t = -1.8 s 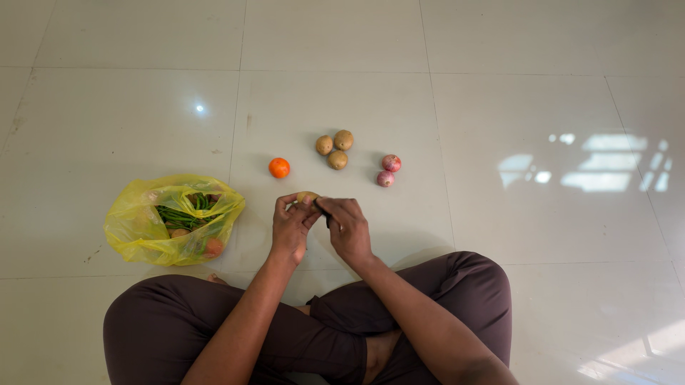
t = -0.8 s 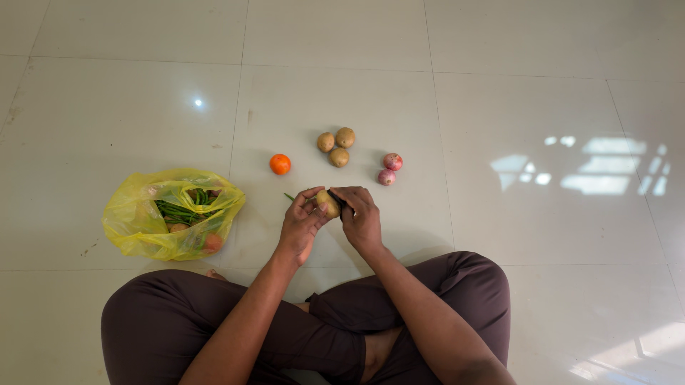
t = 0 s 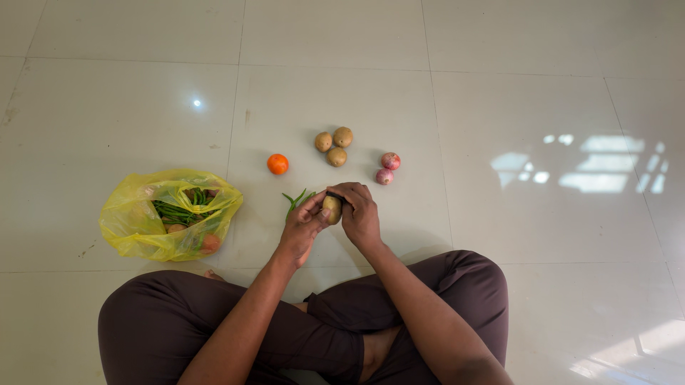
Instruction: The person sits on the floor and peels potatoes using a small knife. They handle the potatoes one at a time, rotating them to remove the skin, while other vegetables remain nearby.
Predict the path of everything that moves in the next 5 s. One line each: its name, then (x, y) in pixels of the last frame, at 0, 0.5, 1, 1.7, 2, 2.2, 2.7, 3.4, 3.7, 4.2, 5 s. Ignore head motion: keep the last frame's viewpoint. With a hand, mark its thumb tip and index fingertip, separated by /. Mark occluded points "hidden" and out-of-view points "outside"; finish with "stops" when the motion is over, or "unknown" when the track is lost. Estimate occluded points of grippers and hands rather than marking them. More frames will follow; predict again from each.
light brown potato: (331, 209) (327, 210) (323, 206) (329, 207) (312, 194) (318, 197) (324, 203) (320, 199) (323, 198) (308, 201) (320, 204)
small black scrubbing pad: (339, 199) (360, 200) (384, 201) (333, 201) (319, 205) (324, 205) (336, 203) (332, 201) (326, 207) (337, 192) (326, 206)
left hand: (327, 208)/(330, 191) (330, 210)/(329, 192) (327, 208)/(323, 191) (328, 209)/(327, 191) (308, 194)/(309, 188) (315, 199)/(318, 190) (322, 209)/(321, 187) (318, 201)/(317, 186) (319, 206)/(319, 189) (303, 197)/(302, 187) (322, 208)/(324, 190)
right hand: (349, 202)/(331, 188) (339, 203)/(325, 191) (385, 200)/(375, 202) (343, 206)/(328, 191) (332, 214)/(316, 201) (335, 209)/(320, 197) (343, 204)/(328, 185) (339, 206)/(329, 189) (337, 208)/(322, 195) (354, 181)/(340, 174) (335, 209)/(320, 196)

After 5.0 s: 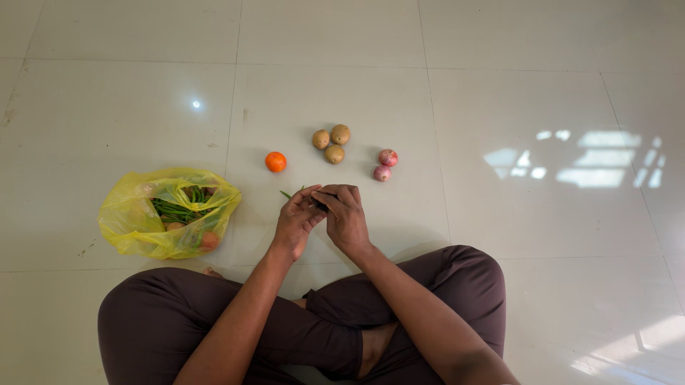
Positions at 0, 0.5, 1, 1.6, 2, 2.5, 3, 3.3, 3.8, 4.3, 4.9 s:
light brown potato: (317, 200) (327, 201) (325, 203) (325, 200) (326, 202) (310, 187) (323, 196) (329, 200) stops
small black scrubbing pad: (322, 202) (335, 195) (331, 198) (331, 196) (338, 195) (335, 200) (331, 195) (338, 193) stops
left hand: (319, 204)/(320, 187) (326, 212)/(320, 186) (327, 214)/(323, 186) (329, 214)/(321, 183) (329, 214)/(320, 185) (308, 193)/(306, 172) (324, 208)/(319, 181) (331, 216)/(325, 183) stops
right hand: (332, 205)/(316, 192) (344, 198)/(328, 184) (341, 201)/(324, 189) (341, 202)/(326, 188) (344, 198)/(326, 185) (344, 195)/(331, 182) (340, 199)/(327, 184) (345, 195)/(333, 181) stops

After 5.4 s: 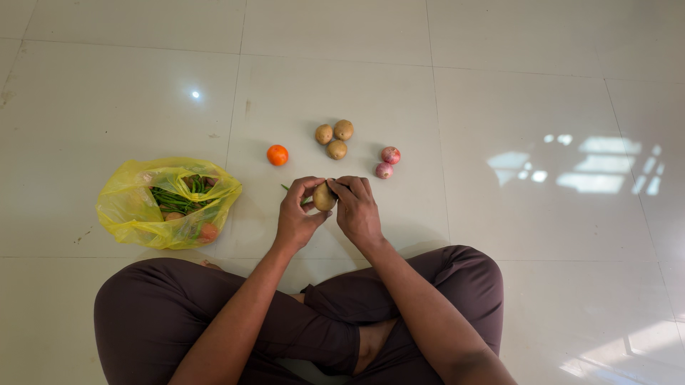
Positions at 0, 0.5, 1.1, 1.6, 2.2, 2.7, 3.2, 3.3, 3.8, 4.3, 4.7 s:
left hand: (331, 212)/(322, 181) (328, 211)/(322, 185) (320, 192)/(322, 178) (321, 194)/(314, 175) (328, 204)/(321, 179) (335, 209)/(327, 185) (336, 217)/(321, 186) (336, 217)/(321, 185) (328, 207)/(314, 177) (330, 212)/(326, 182) (325, 208)/(319, 179)
right hand: (341, 196)/(329, 180) (342, 199)/(329, 181) (351, 188)/(341, 172) (337, 207)/(322, 191) (339, 206)/(321, 195) (349, 196)/(332, 182) (348, 199)/(328, 186) (352, 197)/(330, 184) (333, 210)/(318, 198) (351, 191)/(338, 176) (337, 205)/(322, 188)

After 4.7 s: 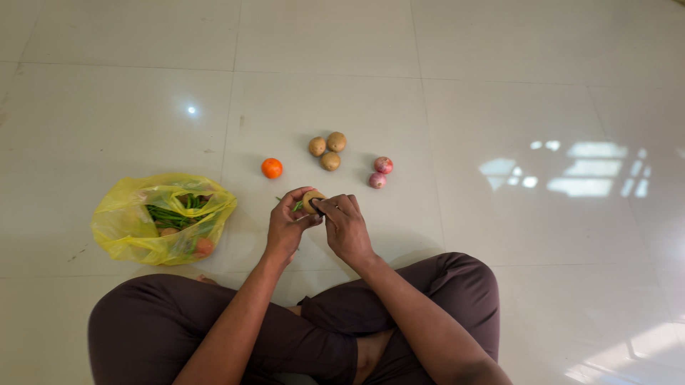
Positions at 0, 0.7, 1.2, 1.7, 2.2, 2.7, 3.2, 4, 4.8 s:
small black scrubbing pad: (319, 204) (329, 209) (333, 205) (321, 211) (325, 207) (313, 213) (322, 207) (316, 211) (332, 202)
left hand: (320, 219)/(314, 191) (319, 214)/(311, 194) (327, 226)/(320, 192) (325, 223)/(316, 190) (328, 223)/(315, 198) (295, 195)/(304, 193) (308, 203)/(318, 198) (290, 193)/(311, 198) (323, 214)/(323, 190)
right hand: (331, 216)/(316, 200) (335, 209)/(323, 193) (342, 203)/(326, 188) (332, 214)/(316, 201) (336, 210)/(319, 196) (326, 224)/(307, 212) (335, 212)/(318, 195) (331, 221)/(313, 207) (342, 204)/(330, 191)

